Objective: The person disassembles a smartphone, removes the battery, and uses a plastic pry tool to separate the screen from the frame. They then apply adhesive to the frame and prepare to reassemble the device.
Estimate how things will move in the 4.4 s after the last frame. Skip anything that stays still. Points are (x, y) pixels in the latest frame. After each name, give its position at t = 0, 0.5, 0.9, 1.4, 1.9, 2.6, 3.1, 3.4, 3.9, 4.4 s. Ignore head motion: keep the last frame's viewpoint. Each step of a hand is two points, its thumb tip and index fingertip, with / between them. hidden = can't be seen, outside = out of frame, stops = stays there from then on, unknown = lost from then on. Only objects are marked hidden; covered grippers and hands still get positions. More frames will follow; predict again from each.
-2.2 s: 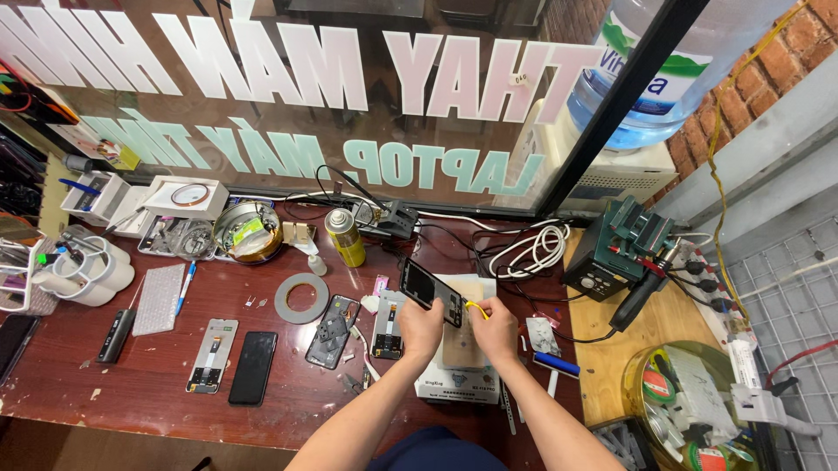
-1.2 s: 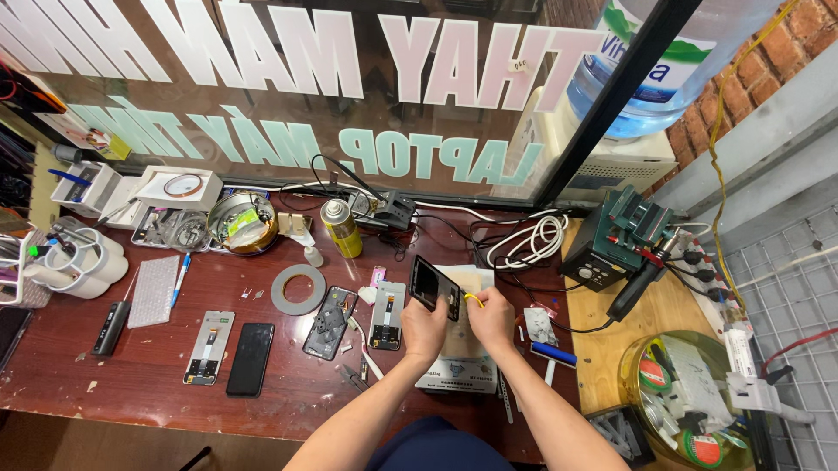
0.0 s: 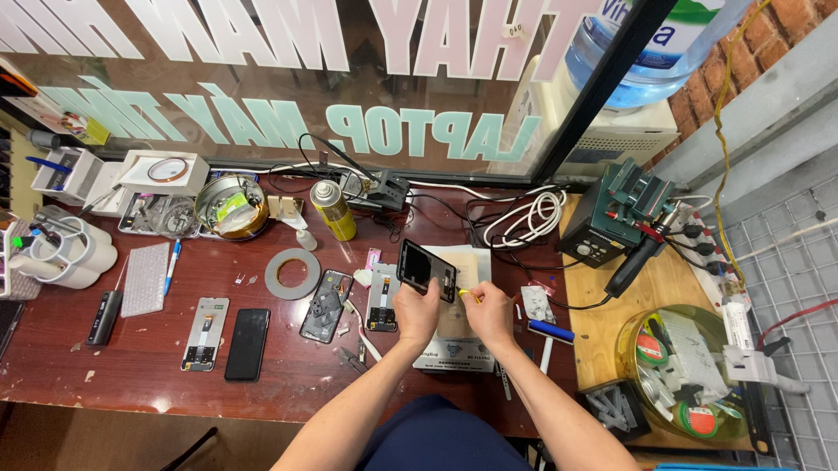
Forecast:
black phone frame: (427, 271) (427, 271) (427, 272) (421, 270) (428, 268) (468, 270) (444, 298) stops
yellow glue tube: (469, 294) (470, 301) (469, 303) (480, 301) (496, 292) (520, 265) (491, 265) (473, 273) (466, 269) (465, 268)
left hand: (435, 280)/(427, 285) (435, 280)/(427, 286) (435, 280)/(428, 285) (431, 279)/(432, 292) (428, 273)/(437, 275) (463, 319)/(454, 319) (440, 284)/(441, 278) stops
right hand: (464, 293)/(472, 298) (465, 301)/(473, 304) (465, 304)/(472, 306) (480, 298)/(481, 302) (482, 291)/(477, 291) (495, 264)/(511, 270) (479, 264)/(479, 268) (464, 272)/(470, 268) (463, 266)/(465, 267) (461, 266)/(464, 268)

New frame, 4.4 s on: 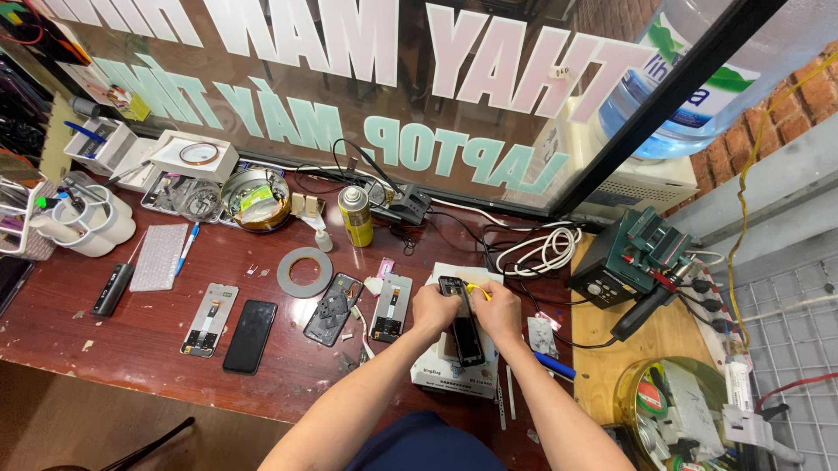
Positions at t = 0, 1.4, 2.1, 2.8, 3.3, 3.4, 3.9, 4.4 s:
yellow glue tube: (481, 290) (481, 298) (482, 307) (488, 318) (491, 325) (492, 326) (496, 337) (499, 347)
right hand: (478, 288)/(480, 290) (480, 294)/(483, 300) (482, 304)/(485, 308) (485, 315)/(489, 322) (489, 323)/(493, 330) (489, 324)/(493, 330) (492, 334)/(496, 341) (497, 344)/(499, 350)

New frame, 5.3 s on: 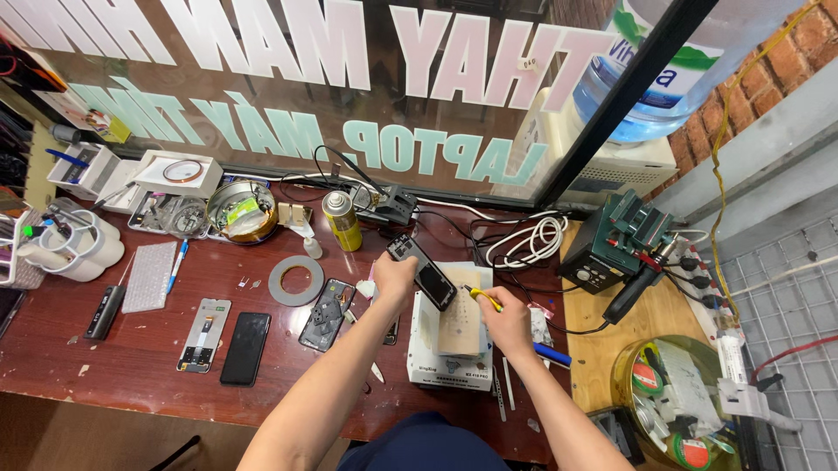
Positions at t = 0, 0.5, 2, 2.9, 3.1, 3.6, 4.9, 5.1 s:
yellow glue tube: (487, 300) (467, 282) (467, 284) (467, 282) (466, 284) (467, 285) (470, 294) (471, 297)
right hand: (480, 298)/(481, 299) (463, 280)/(466, 280) (463, 281)/(467, 283) (462, 281)/(467, 282) (463, 281)/(467, 282) (462, 283)/(467, 284) (470, 292)/(474, 297) (473, 295)/(476, 300)

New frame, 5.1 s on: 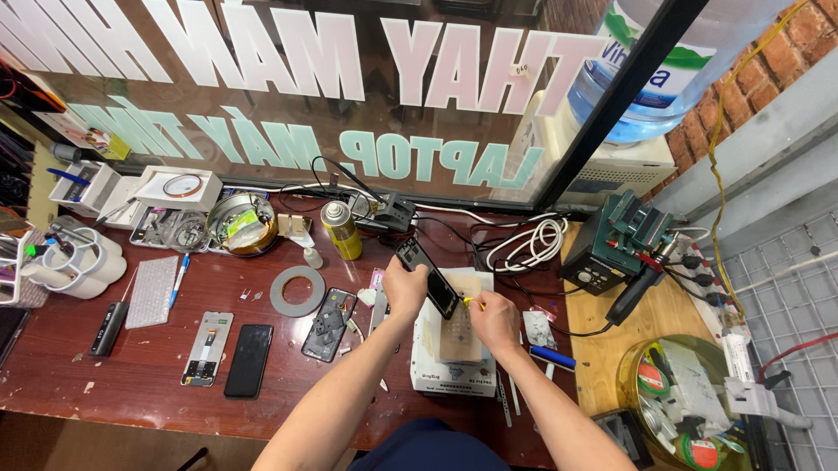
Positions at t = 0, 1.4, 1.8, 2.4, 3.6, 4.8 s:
black phone frame: (428, 277) (432, 293) (432, 292) (438, 305) (436, 322) (436, 322)
yellow glue tube: (473, 302) (468, 317) (468, 318) (523, 322) (332, 305) (370, 311)
left hand: (418, 266)/(413, 263) (426, 291)/(421, 289) (426, 289)/(420, 288) (426, 295)/(428, 288) (338, 303)/(346, 299) (394, 316)/(390, 318)
right hand: (474, 300)/(477, 305) (473, 316)/(475, 321) (472, 317)/(475, 326) (527, 312)/(521, 314) (349, 307)/(347, 305) (402, 316)/(399, 313)

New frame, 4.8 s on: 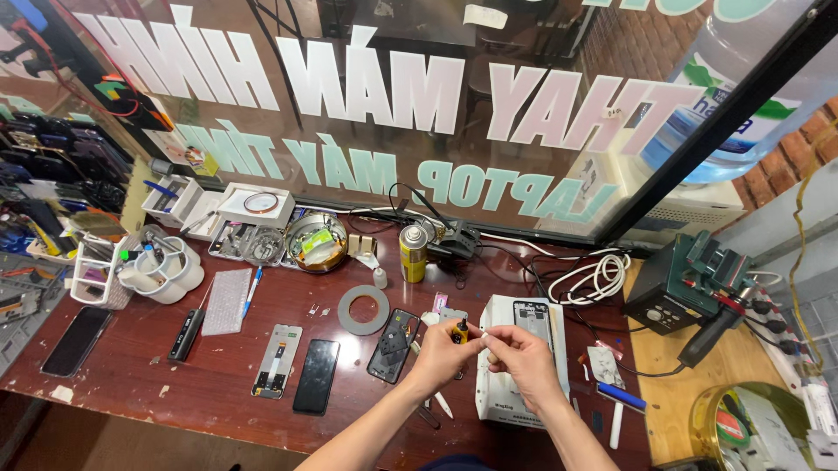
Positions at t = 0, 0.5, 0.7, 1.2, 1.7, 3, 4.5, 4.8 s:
yellow glue tube: (460, 334) (486, 342) (500, 346) (505, 343) (506, 341) (504, 344) (495, 344) (498, 350)
left hand: (485, 339)/(479, 342) (515, 350)/(496, 345) (520, 347)/(513, 350) (525, 345)/(519, 350) (524, 345)/(520, 348) (522, 347)/(518, 350) (512, 355)/(494, 353) (517, 362)/(502, 353)
right hand: (490, 341)/(485, 337) (520, 325)/(513, 325) (529, 310)/(523, 305) (528, 307)/(520, 306) (525, 309)/(518, 307) (525, 309)/(517, 309) (507, 330)/(511, 337) (510, 340)/(510, 343)

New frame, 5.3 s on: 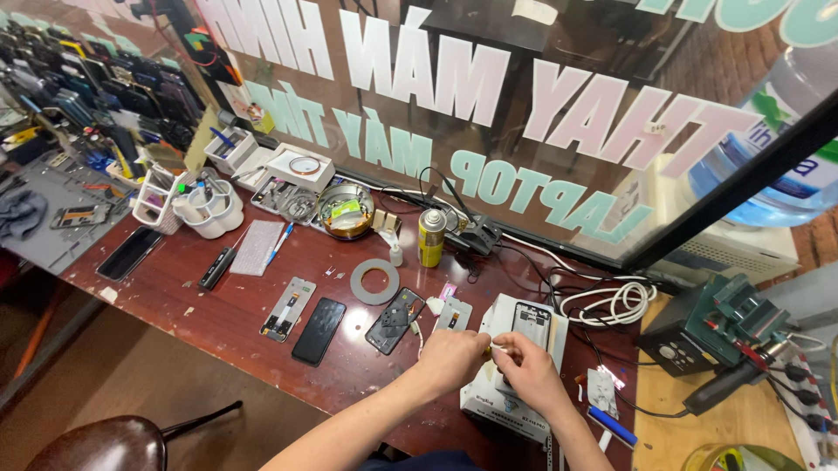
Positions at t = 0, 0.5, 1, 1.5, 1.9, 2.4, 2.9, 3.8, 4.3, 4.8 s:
yellow glue tube: (487, 347) (453, 341) (308, 269) (307, 254) stops
silver-backed phone screen panel: (452, 318) (452, 318) (452, 318) (452, 318) (452, 318) (452, 318) (452, 318) (502, 307) (527, 319) (545, 325)
left hand: (486, 357)/(478, 351) (451, 346)/(445, 345) (315, 277)/(309, 265) (302, 258)/(302, 255) (313, 253)/(312, 245) (423, 333)/(420, 325) (441, 334)/(436, 309) (488, 306)/(492, 298) (514, 315)/(521, 317) (528, 325)/(536, 273)
right hand: (497, 348)/(495, 356) (466, 339)/(467, 346) (415, 349)/(420, 339) (424, 373)/(429, 373) (428, 392)/(432, 392) (429, 384)/(432, 378) (491, 410)/(483, 400) (544, 308)/(523, 298) (533, 322)/(531, 289) (568, 328)/(538, 299)

